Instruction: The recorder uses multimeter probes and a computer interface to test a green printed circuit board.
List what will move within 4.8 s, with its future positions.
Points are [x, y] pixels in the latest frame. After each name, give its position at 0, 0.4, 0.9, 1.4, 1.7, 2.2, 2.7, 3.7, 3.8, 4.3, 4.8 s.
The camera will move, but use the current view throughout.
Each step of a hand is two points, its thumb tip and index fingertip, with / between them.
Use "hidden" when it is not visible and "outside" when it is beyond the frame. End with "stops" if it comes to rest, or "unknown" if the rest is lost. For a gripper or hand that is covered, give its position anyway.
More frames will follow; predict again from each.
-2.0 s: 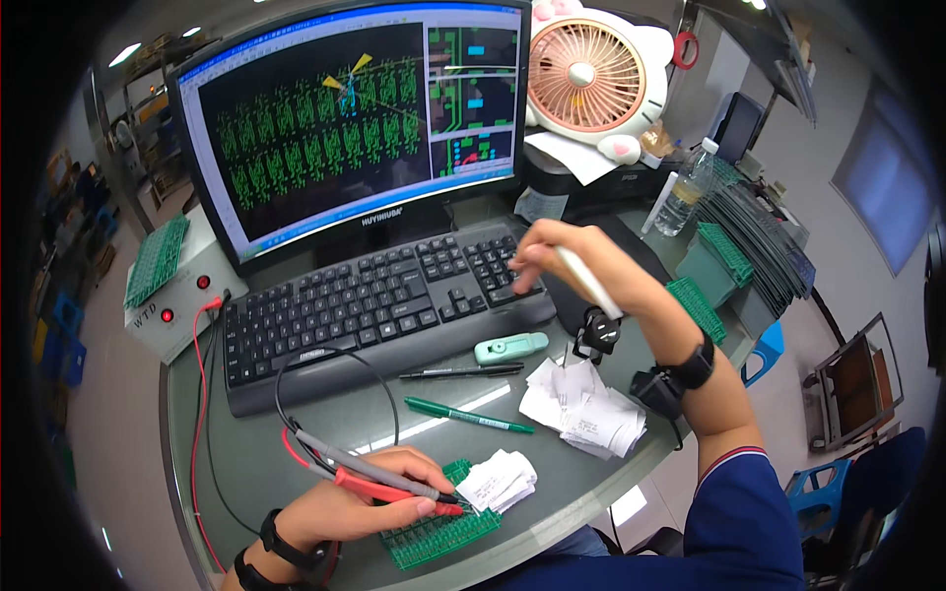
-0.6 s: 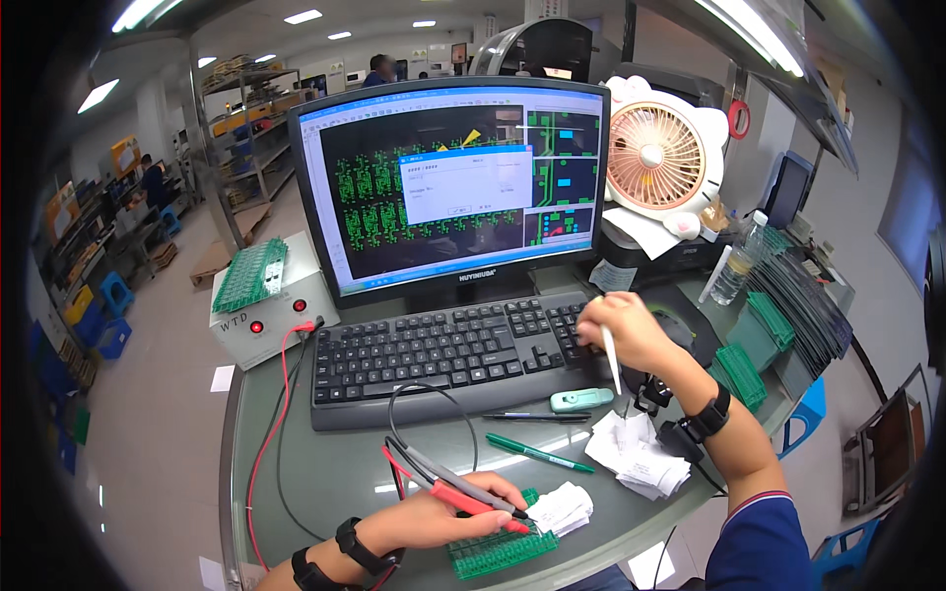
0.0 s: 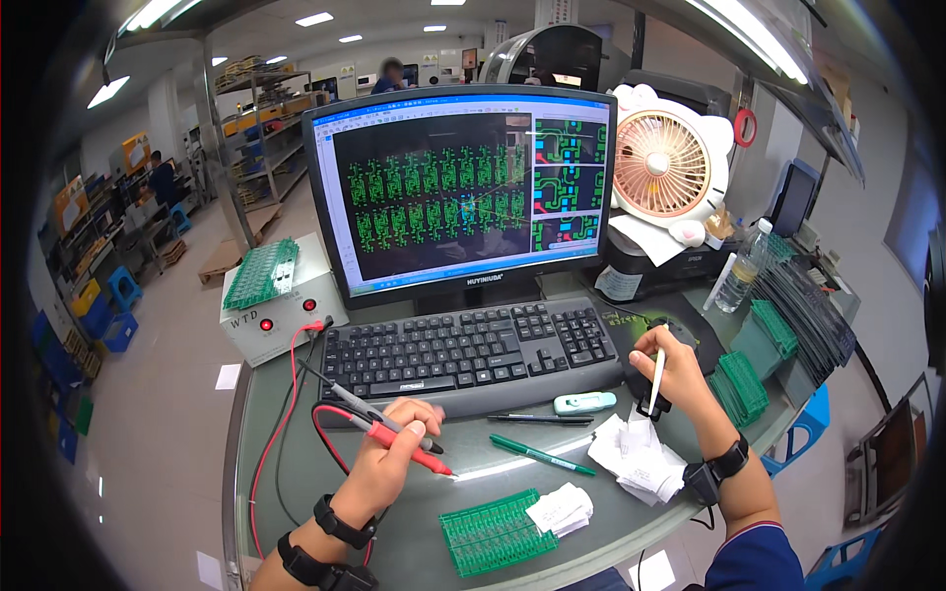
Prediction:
red test probe: [402, 446] [409, 440] [400, 439] [442, 547] [444, 557] [452, 543] [347, 443] [381, 529] [379, 533] [372, 536] [365, 533]
gray test probe with black tip: [381, 418] [385, 407] [367, 399] [439, 513] [446, 520] [453, 503] [333, 423] [365, 495] [380, 484] [511, 487] [525, 519]
white craft knife with yellow grip: [656, 378] [660, 382] [659, 393] [610, 488] [581, 514] [659, 487] [483, 547] [421, 502] [431, 504] [548, 471] [527, 523]
green circuit board panel: [497, 532] [497, 532] [497, 532] [497, 532] [497, 532] [497, 532] [463, 557] [452, 536] [453, 542] [440, 533] [435, 536]
white printed paper slip: [560, 508] [560, 508] [560, 508] [560, 508] [548, 520] [637, 463] hidden hidden hidden hidden hidden
left hand: [423, 431]/[437, 437] [410, 417]/[430, 424] [402, 413]/[424, 422] [477, 549]/[497, 564] [477, 560]/[498, 569] [477, 542]/[505, 558] [329, 405]/[375, 431] [401, 520]/[425, 533] [399, 523]/[424, 542] [394, 525]/[414, 557] [394, 529]/[408, 562]
right hand: [633, 358]/[643, 350] [633, 383]/[644, 361] [640, 407]/[644, 374] [581, 495]/[571, 463] [564, 513]/[548, 508] [637, 482]/[630, 466] [480, 565]/[451, 523] [359, 498]/[371, 481] [367, 488]/[384, 477] [502, 498]/[508, 489] [479, 555]/[497, 531]

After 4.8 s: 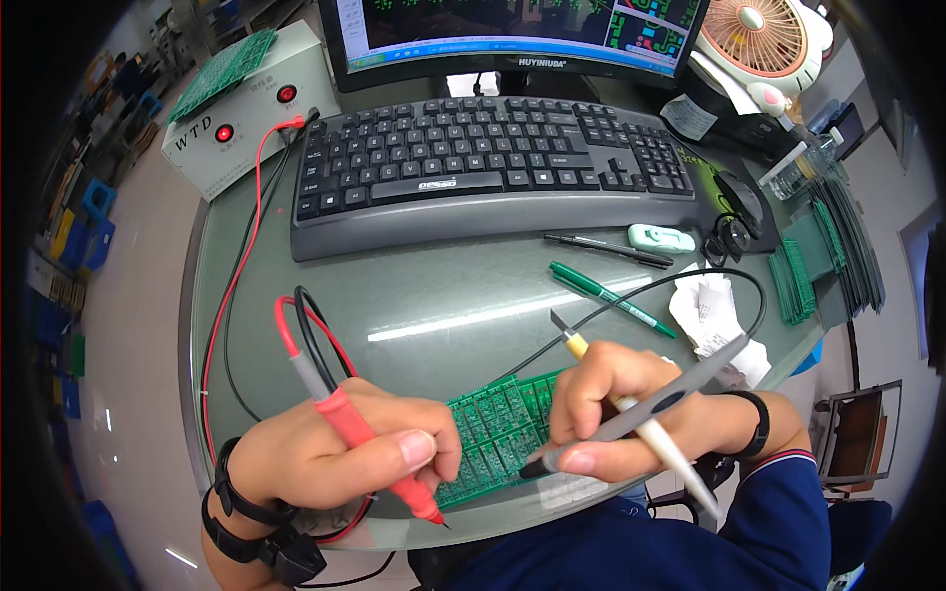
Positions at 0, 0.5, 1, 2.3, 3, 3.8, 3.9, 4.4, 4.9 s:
red test probe: [370, 448] [359, 404] [363, 420] [367, 424] [369, 427] [376, 417] [376, 414] [386, 416] [387, 417]
gray test probe with black tip: [639, 412] [631, 421] [628, 424] [622, 421] [624, 424] [350, 377] [346, 372] stops
white craft knife with yellow grip: [641, 420] [620, 430] [617, 431] [614, 434] [613, 435] [639, 423] [633, 446] stops
green circuit board panel: [485, 440] [467, 443] stops
left hand: [425, 444]/[438, 480] [407, 395]/[437, 442] [438, 451]/[422, 416] [441, 452]/[424, 419] [444, 454]/[427, 420] [453, 442]/[448, 412] [458, 439]/[445, 412] [452, 440]/[450, 409] [453, 445]/[448, 410]
right hand: [567, 476]/[590, 430] [540, 468]/[567, 431] [539, 467]/[565, 428] [532, 465]/[559, 427] [530, 465]/[558, 428] [571, 454]/[524, 430] [559, 473]/[523, 451] [536, 473]/[533, 450] [536, 471]/[543, 446]

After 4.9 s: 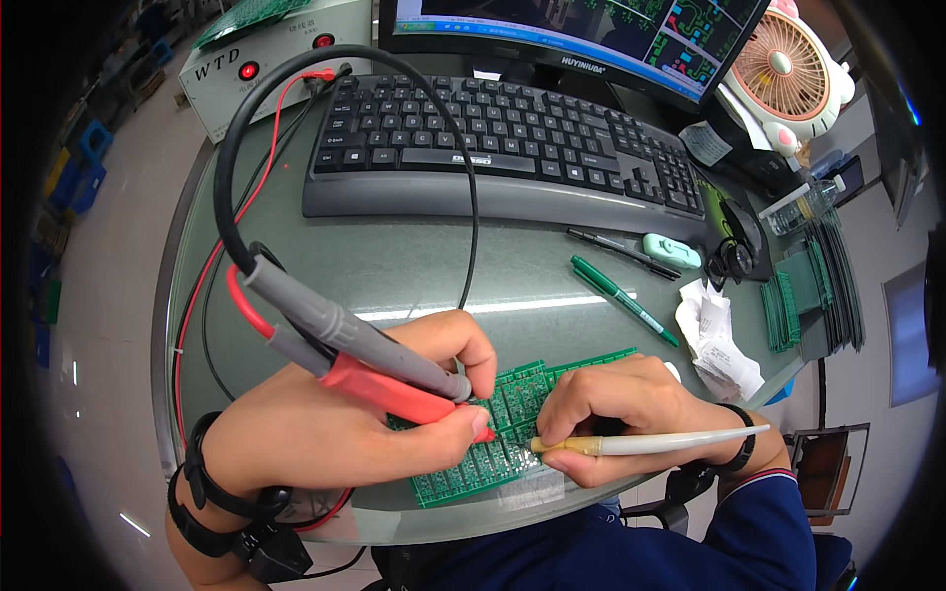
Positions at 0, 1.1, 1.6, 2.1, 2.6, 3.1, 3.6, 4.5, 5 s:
red test probe: [399, 396] [398, 398] [398, 398] [392, 397] [352, 316] [474, 253] [506, 298] [556, 375] [555, 385]
gray test probe with black tip: [359, 338] [360, 343] [361, 341] [357, 338] [316, 250] [381, 179] [486, 241] [544, 327] [536, 329]
white craft knife with yellow grip: [641, 443] [624, 500] [622, 499] [628, 497] [720, 249] [743, 352] [780, 297] [771, 316] [791, 285]
green circuit board panel: [482, 437] [482, 440] [481, 438] [480, 441] [485, 431] [756, 328] [786, 313] [770, 311] [800, 311]
left hand: [473, 431]/[467, 394] [473, 432]/[464, 397] [472, 433]/[467, 396] [473, 428]/[465, 398] [381, 271]/[415, 322] [444, 143]/[536, 202] [517, 218]/[538, 273] [617, 374]/[603, 358] [619, 399]/[605, 375]
right hand: [549, 465]/[558, 439] [533, 480]/[550, 465] [530, 475]/[555, 461] [534, 480]/[559, 461] [698, 196]/[693, 192] [704, 374]/[697, 257] [772, 285]/[792, 283] [753, 321]/[784, 268] [745, 224]/[733, 208]

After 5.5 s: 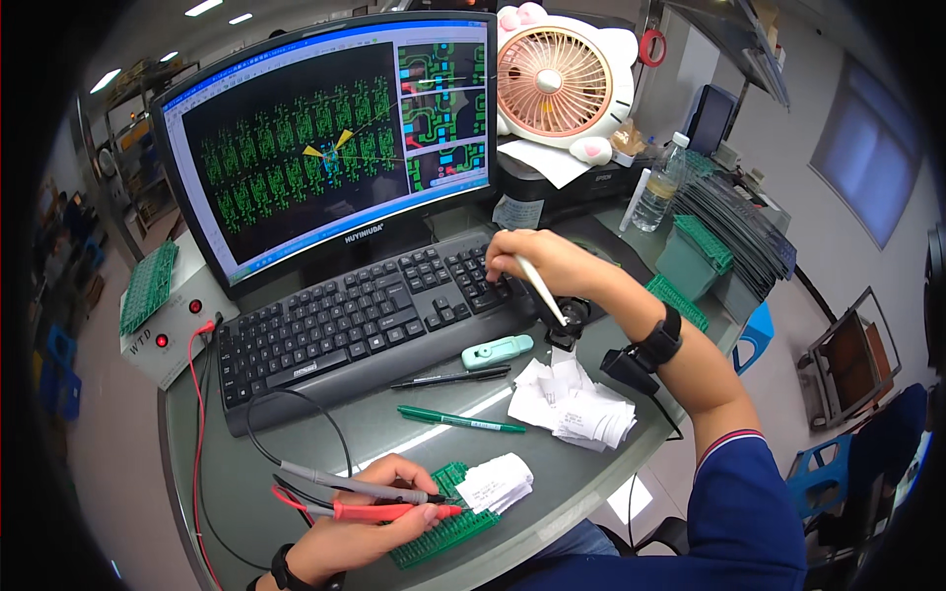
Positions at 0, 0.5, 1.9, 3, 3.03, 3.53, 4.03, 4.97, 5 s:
red test probe: [387, 511] [391, 509] [308, 444] [300, 440] [310, 448] [372, 557] [371, 554] [270, 453] [270, 455]
gray test probe with black tip: [364, 486] [372, 485] [280, 421] [271, 413] [282, 420] [364, 526] [361, 520] [246, 428] [247, 432]
white craft knife with yellow grip: [538, 285] [499, 280] [569, 274] [582, 291] [586, 312] [529, 498] [571, 424] [457, 494] [459, 496]
green circuit board panel: [440, 525] [440, 525] [440, 525] [440, 525] [440, 525] [440, 525] [440, 525] [408, 500] [408, 501]
white printed paper slip: [494, 483] [494, 483] [494, 483] [494, 483] [494, 483] [496, 497] [537, 420] hidden hidden
left hand: [437, 511]/[430, 494] [438, 507]/[432, 493] [321, 419]/[347, 434] [296, 411]/[337, 416] [303, 421]/[348, 427] [408, 554]/[440, 562] [397, 543]/[440, 550] [255, 422]/[304, 424] [252, 424]/[304, 426]
right hand: [495, 264]/[496, 264] [470, 257]/[476, 252] [537, 250]/[537, 252] [533, 266]/[531, 261] [528, 288]/[526, 278] [505, 502]/[488, 488] [540, 422]/[536, 413] [465, 512]/[425, 470] [464, 514]/[427, 469]

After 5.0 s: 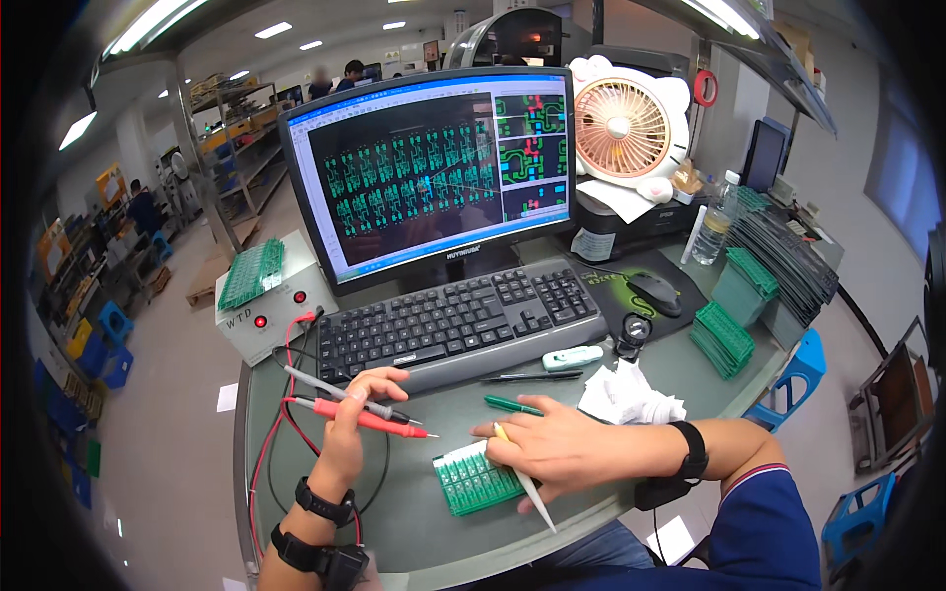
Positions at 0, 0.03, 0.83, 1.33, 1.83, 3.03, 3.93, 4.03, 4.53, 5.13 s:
red test probe: [367, 420] [367, 421] [415, 480] [417, 478] [411, 480] stops
gray test probe with black tip: [349, 396] [349, 399] [406, 444] [534, 387] [562, 411] [575, 423] [567, 443] [568, 444] [570, 449] [570, 453]
white craft knife with yellow grip: [525, 477] [526, 478] [501, 457] [591, 384] [596, 418] [596, 426] [581, 447] stops
green circuit board panel: [482, 476] [482, 476] [490, 480] [488, 457] [483, 449] [477, 456] stops
left hand: [361, 390]/[401, 400] [358, 390]/[401, 401] [442, 469]/[449, 485] [440, 460]/[444, 486] [434, 467]/[443, 487] [449, 491]/[440, 474] [452, 493]/[442, 474] [452, 494]/[442, 475] [449, 493]/[443, 475] [447, 477]/[438, 466]
right hand: [528, 496]/[501, 451] [527, 497]/[504, 449] [473, 484]/[469, 431] [498, 401]/[520, 389] [530, 427]/[553, 417] [538, 447]/[557, 433] [525, 473]/[542, 454] stops

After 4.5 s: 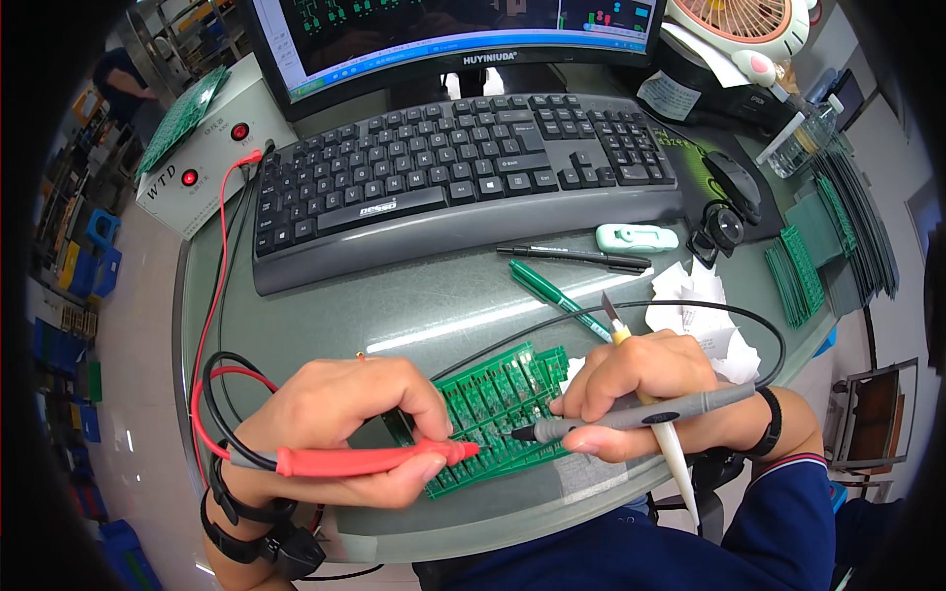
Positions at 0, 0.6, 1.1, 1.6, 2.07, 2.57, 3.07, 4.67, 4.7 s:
red test probe: [367, 461] [363, 451] [365, 456] [366, 460] [364, 461] [368, 465] [363, 427] [305, 477] [314, 488]
gray test probe with black tip: [641, 415] [639, 421] [639, 419] [638, 419] [638, 420] [638, 420] [392, 352] [254, 416] [266, 427]
white craft knife with yellow grip: [661, 420] [659, 427] [658, 426] [658, 426] [658, 427] [658, 427] [555, 418] [695, 425] [709, 415]
green circuit board panel: [485, 417] [483, 417] [482, 415] [482, 417] [481, 414] [482, 416] [472, 465] [513, 445] [509, 441]
left hand: [434, 465]/[424, 436] [431, 440]/[416, 421] [440, 448]/[418, 422] [441, 450]/[421, 426] [442, 450]/[417, 425] [445, 453]/[423, 429] [438, 446]/[453, 398] [293, 453]/[424, 482] [322, 479]/[436, 495]

